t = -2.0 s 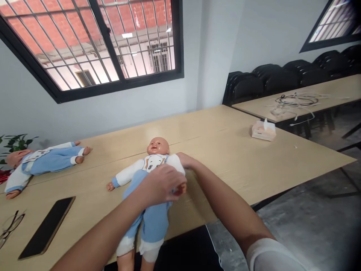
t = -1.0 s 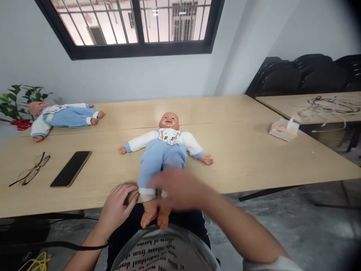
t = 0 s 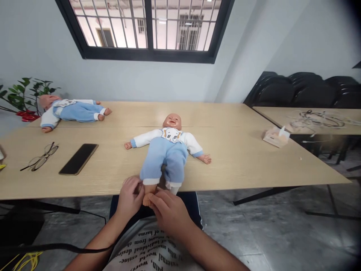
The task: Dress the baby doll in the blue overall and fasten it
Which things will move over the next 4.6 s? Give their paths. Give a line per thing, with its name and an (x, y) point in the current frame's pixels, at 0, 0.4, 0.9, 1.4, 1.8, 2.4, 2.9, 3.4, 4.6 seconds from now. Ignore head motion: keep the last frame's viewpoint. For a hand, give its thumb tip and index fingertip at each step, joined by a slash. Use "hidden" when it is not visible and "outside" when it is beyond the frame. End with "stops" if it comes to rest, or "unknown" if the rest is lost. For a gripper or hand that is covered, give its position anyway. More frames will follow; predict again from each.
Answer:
baby doll in white top: (168, 151) (168, 150) (167, 151) (168, 153) (168, 151) (173, 144) (174, 142) (171, 136) (224, 112)
blue overall with white bib: (165, 160) (165, 159) (164, 160) (165, 162) (166, 162) (173, 151) (175, 152) (171, 144) (220, 113)
left hand: (144, 184)/(145, 187) (135, 198)/(137, 193) (163, 205)/(169, 200) (164, 210)/(165, 203) (166, 207)/(168, 201) (171, 175)/(171, 165) (160, 137)/(159, 140) (156, 142)/(154, 144) (148, 152)/(147, 153)
right hand: (153, 202)/(147, 198) (149, 210)/(148, 203) (178, 188)/(175, 189) (178, 191)/(176, 192) (180, 202)/(177, 204) (189, 140)/(187, 138) (190, 140)/(189, 133) (165, 169)/(156, 159) (209, 108)/(207, 111)

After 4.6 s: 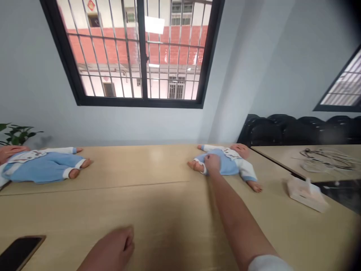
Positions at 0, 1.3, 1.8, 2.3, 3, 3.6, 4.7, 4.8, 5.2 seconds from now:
baby doll in white top: (227, 160) (242, 166) (242, 166) (242, 166) (242, 166) (242, 166) (224, 163) (223, 164) (208, 178)
blue overall with white bib: (222, 162) (233, 166) (233, 166) (233, 166) (233, 166) (233, 166) (220, 165) (217, 165) (202, 178)
left hand: (128, 242)/(126, 247) (151, 258)/(158, 253) unknown
right hand: (208, 155)/(206, 157) (137, 259)/(133, 238) (139, 261)/(133, 241) (150, 248)/(143, 239) (169, 219)/(164, 211) (168, 219)/(163, 209) (199, 163)/(202, 162) (198, 165)/(199, 165) (189, 189)/(188, 186)

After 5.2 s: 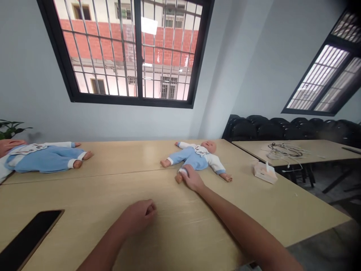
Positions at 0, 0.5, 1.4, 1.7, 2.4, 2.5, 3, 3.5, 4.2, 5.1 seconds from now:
baby doll in white top: (196, 157) (170, 189) (181, 183) (183, 182) (181, 183) (179, 183) (174, 184) (175, 185) (169, 182) (175, 185)
blue overall with white bib: (192, 159) (170, 199) (180, 197) (182, 195) (180, 198) (180, 198) (176, 197) (176, 198) (169, 198) (174, 194)
left hand: (155, 211)/(154, 214) (150, 196)/(150, 200) (163, 168)/(166, 166) (162, 166)/(160, 170) (148, 211)/(146, 193) (144, 220)/(147, 191) (147, 216)/(150, 187) (147, 213)/(149, 187) (147, 186)/(145, 183) (149, 181)/(153, 177)
right hand: (182, 171)/(181, 170) (192, 236)/(182, 228) (158, 167)/(156, 165) (160, 162)/(161, 162) (160, 164)/(160, 167) (161, 160)/(158, 160) unknown

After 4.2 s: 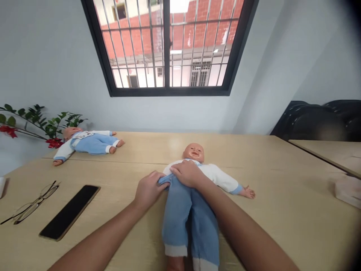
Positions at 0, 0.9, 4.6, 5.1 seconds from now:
blue overall with white bib: (189, 207) (192, 196) hidden hidden
left hand: (167, 181)/(165, 178) (170, 177)/(175, 173) (197, 170)/(192, 165) (195, 167)/(195, 163)
right hand: (171, 168)/(174, 172) (201, 163)/(204, 166) unknown

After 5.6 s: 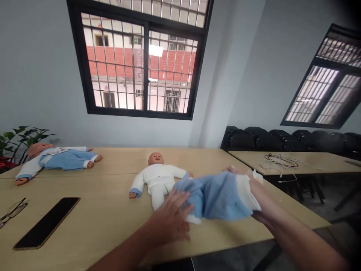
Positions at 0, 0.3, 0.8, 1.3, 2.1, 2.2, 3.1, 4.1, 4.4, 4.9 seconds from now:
blue overall with white bib: (214, 196) (203, 199) (177, 161) (169, 201) (166, 204) (167, 203) (165, 203) (167, 202) (171, 200) (174, 196)
left hand: (188, 232)/(191, 204) (160, 186)/(164, 181) (151, 168)/(152, 167) (154, 183)/(157, 181) (152, 177)/(155, 178) (155, 180)/(156, 173) (155, 181)/(156, 184) (160, 182)/(159, 188) (164, 200)/(161, 189) (165, 192)/(167, 182)
right hand: (231, 166)/(226, 181) (208, 158)/(213, 170) (190, 153)/(192, 159) (168, 175)/(171, 177) (161, 185)/(161, 181) (160, 185)/(160, 183) (162, 181)/(160, 180) (163, 191)/(162, 189) (168, 182)/(164, 180) (167, 186)/(165, 184)

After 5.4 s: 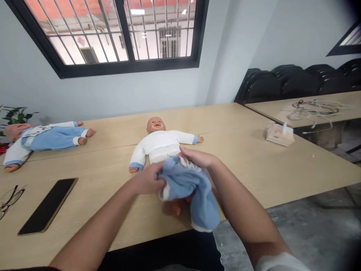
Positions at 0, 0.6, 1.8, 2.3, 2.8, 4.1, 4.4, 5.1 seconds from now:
baby doll in white top: (162, 151) (164, 152) (160, 145) (162, 142) (164, 141) (166, 138) (167, 138) (169, 138)
blue overall with white bib: (191, 186) (199, 213) (181, 187) (180, 184) (177, 177) (173, 173) (174, 172) (169, 171)
left hand: (164, 180)/(176, 172) (200, 226)/(200, 219) (160, 168)/(164, 160) (154, 168)/(164, 168) (150, 157)/(151, 149) (155, 155)/(149, 153) (160, 157)/(150, 152) (148, 152)/(141, 155)
right hand: (177, 144)/(174, 164) (161, 177)/(166, 172) (164, 156)/(166, 141) (170, 143)/(176, 132) (166, 147)/(175, 132) (170, 144)/(181, 133) (170, 144)/(181, 136) (165, 147)/(175, 136)

